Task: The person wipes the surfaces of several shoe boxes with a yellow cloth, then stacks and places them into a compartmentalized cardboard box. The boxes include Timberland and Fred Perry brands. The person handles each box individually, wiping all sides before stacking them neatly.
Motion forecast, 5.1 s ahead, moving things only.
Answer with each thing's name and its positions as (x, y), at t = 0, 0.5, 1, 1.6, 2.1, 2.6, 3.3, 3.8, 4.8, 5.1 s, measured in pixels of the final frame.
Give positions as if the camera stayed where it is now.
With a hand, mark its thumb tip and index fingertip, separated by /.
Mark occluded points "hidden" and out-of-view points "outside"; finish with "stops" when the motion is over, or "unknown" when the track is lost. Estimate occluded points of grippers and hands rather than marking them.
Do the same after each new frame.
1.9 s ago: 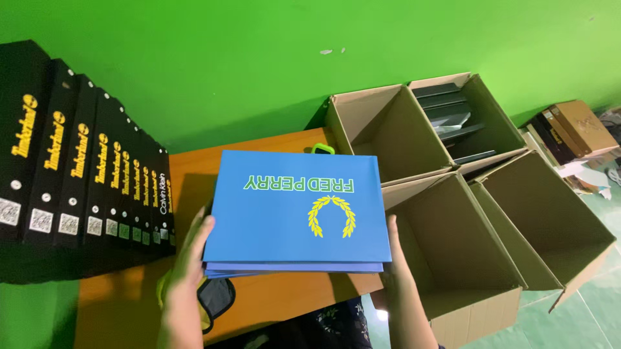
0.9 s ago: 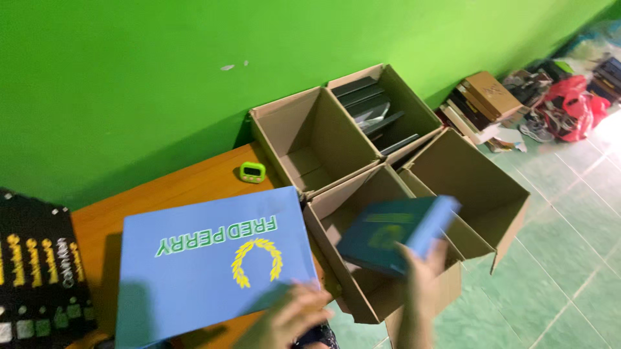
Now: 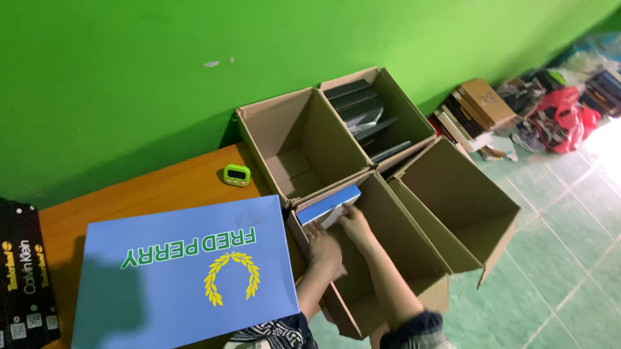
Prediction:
blue Fred Perry box: (328, 207) (339, 194) (329, 205) (329, 199) stops
periwinkle Fred Perry box: (186, 273) (250, 250) (437, 261) (340, 213) stops
blue Fred Perry box: hidden (188, 271) (188, 271) (188, 271) (188, 271) (188, 271) (221, 266) (431, 269) (356, 224) (353, 222)
left hand: (333, 243)/(329, 236) (336, 242)/(328, 230) (335, 237)/(331, 222) (348, 237)/(347, 227) (343, 246)/(333, 235) (352, 273)/(357, 259) (148, 315)/(120, 313) (334, 274)/(322, 244) (350, 232)/(340, 231) (335, 237)/(333, 231)
right hand: (339, 214)/(340, 202) (326, 222)/(324, 208) (450, 285)/(466, 260) (347, 217)/(342, 217) (355, 214)/(366, 194) (350, 224)/(349, 207) (314, 277)/(310, 260) (523, 342)/(534, 292) (337, 249)/(343, 236) (346, 239)/(341, 232)

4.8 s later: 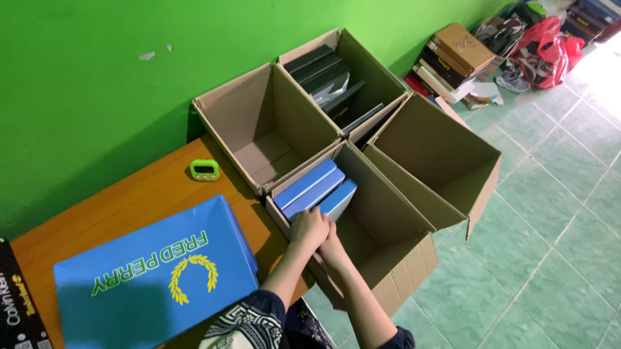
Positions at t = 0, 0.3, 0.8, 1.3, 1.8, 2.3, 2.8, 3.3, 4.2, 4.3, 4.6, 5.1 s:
blue Fred Perry box: (332, 204) (331, 202) (323, 197) (322, 200) stops
blue Fred Perry box: (155, 276) (155, 276) (155, 276) (155, 276) (155, 276) (162, 271) (220, 261) (434, 251) (330, 211) stops
left hand: (326, 212)/(317, 212) (312, 219)/(310, 213) (313, 222)/(306, 208) (316, 218)/(312, 213) (315, 242)/(306, 218) (93, 324)/(77, 339) (136, 310)/(126, 305) (324, 253)/(320, 230) (316, 242)/(310, 222) (264, 252)/(249, 230) (94, 303)/(67, 304) (92, 305)/(110, 302)
right hand: (314, 230)/(320, 217) (325, 219)/(322, 213) (316, 216)/(322, 199) (321, 214)/(313, 202) (326, 212)/(319, 210) (234, 272)/(246, 245) (308, 280)/(309, 260) (506, 298)/(527, 264) (330, 238)/(341, 217) (331, 237)/(344, 216) (270, 247)/(277, 235) (231, 245)/(241, 234)

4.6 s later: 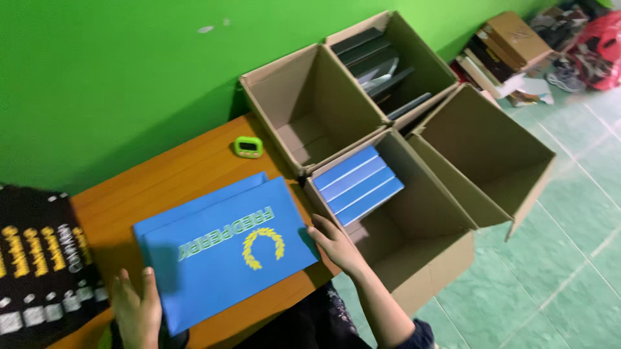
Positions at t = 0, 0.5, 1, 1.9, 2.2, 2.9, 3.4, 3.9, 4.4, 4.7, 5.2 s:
pair of blue Fred Perry boxes: (231, 250) (222, 253) (240, 260) (483, 252) (436, 234) (393, 219) (402, 213) stops
periwinkle Fred Perry box: hidden hidden hidden (226, 251) (226, 251) (226, 251) (226, 251) (224, 255) (322, 230) (530, 259) (435, 242)
left hand: (154, 268)/(129, 267) (150, 270)/(162, 269) (170, 276)/(173, 269) (467, 276)/(466, 244) (423, 235)/(414, 220) (371, 233)/(367, 215) (358, 229)/(353, 211) (174, 267)/(161, 278) (248, 233)/(245, 216) (386, 223)/(382, 198) (421, 245)/(422, 238)
right hand: (315, 231)/(319, 221) (279, 226)/(286, 217) (311, 247)/(314, 225) (497, 281)/(571, 275) (442, 253)/(458, 236) (386, 246)/(382, 228) (390, 244)/(401, 223) (293, 248)/(300, 229) (403, 264)/(399, 223) (561, 330)/(617, 300) (414, 254)/(447, 244)

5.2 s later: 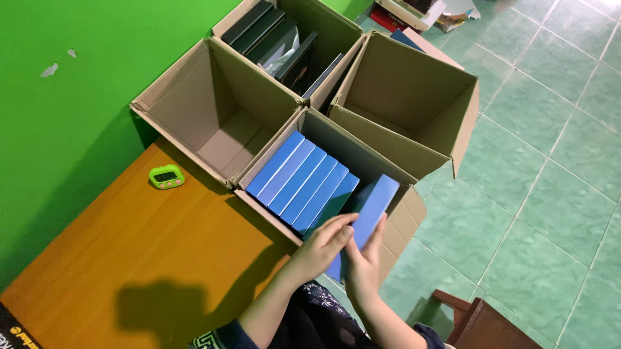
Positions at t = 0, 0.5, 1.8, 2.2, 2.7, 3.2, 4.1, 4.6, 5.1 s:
periwinkle Fred Perry box: (367, 218) (348, 207) hidden hidden hidden (322, 241) stops
pair of black Timberland boxes: hidden hidden outside outside outside outside (165, 297) (180, 297) (168, 315)
black Timberland box: hidden hidden hidden outside outside outside (109, 259) (134, 258) hidden
left hand: (348, 231)/(354, 218) (341, 245)/(336, 230) outside outside outside outside outside outside/(164, 335) outside/(118, 338)
right hand: (351, 238)/(383, 214) (364, 213)/(372, 191) outside outside outside outside (228, 309)/(212, 274) (226, 302)/(226, 265) (166, 292)/(199, 278)

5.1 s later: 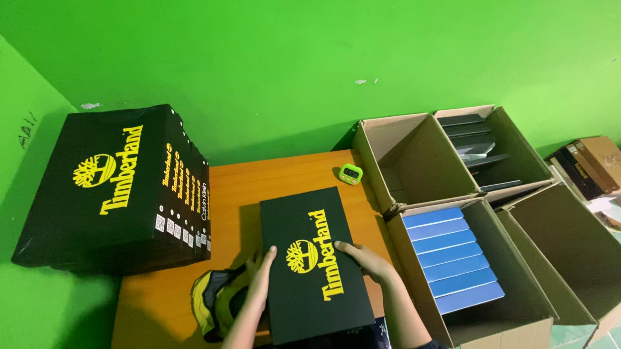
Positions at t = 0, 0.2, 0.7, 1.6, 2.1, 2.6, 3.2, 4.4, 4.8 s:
pair of black Timberland boxes: (313, 262) (314, 264) (318, 259) (434, 157) (405, 148) (398, 136) (395, 140) (394, 124) (394, 124)
black Timberland box: hidden hidden hidden (299, 208) hidden hidden hidden (307, 214) (302, 242)
left hand: (274, 248)/(265, 252) (273, 249)/(261, 249) (289, 283)/(270, 270) (401, 144)/(400, 154) (395, 151)/(376, 138) (377, 153)/(385, 128) (371, 149)/(374, 137) (294, 210)/(277, 195) (271, 255)/(260, 260)
right hand: (339, 246)/(341, 255) (341, 246)/(343, 259) (355, 304)/(362, 283) (489, 156)/(473, 159) (436, 132)/(431, 140) (404, 147)/(414, 141) (407, 145)/(414, 140) (400, 163)/(400, 162) (341, 266)/(344, 257)

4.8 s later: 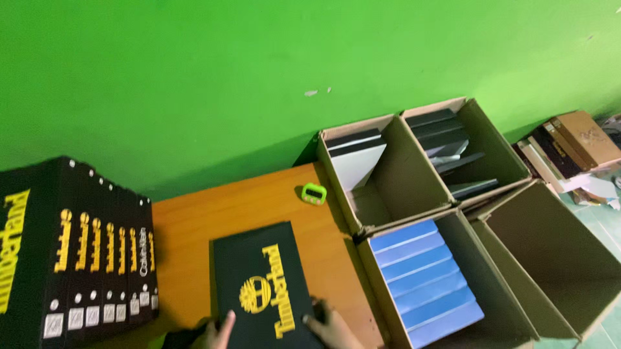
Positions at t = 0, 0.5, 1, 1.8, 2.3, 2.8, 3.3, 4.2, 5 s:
black Timberland box: (262, 289) (336, 240) (403, 197) (359, 164) stops
stack of three black Timberland boxes: (44, 247) (44, 247) (44, 247) (44, 247) (44, 247) (44, 247) (60, 239) (199, 268) (285, 322)
left hand: (229, 305)/(219, 308) (285, 261)/(281, 247) (374, 235)/(365, 206) (362, 193)/(359, 188) (364, 195)/(362, 183) (80, 347)/outside outside outside/(96, 339) outside/(222, 329)
right hand: (306, 317)/(310, 301) (399, 306)/(417, 277) (469, 221)/(463, 216) (368, 164)/(382, 162) (369, 162)/(370, 164) (296, 200)/(298, 179) (100, 291)/(119, 265) (248, 340)/(240, 319) (381, 286)/(363, 260)

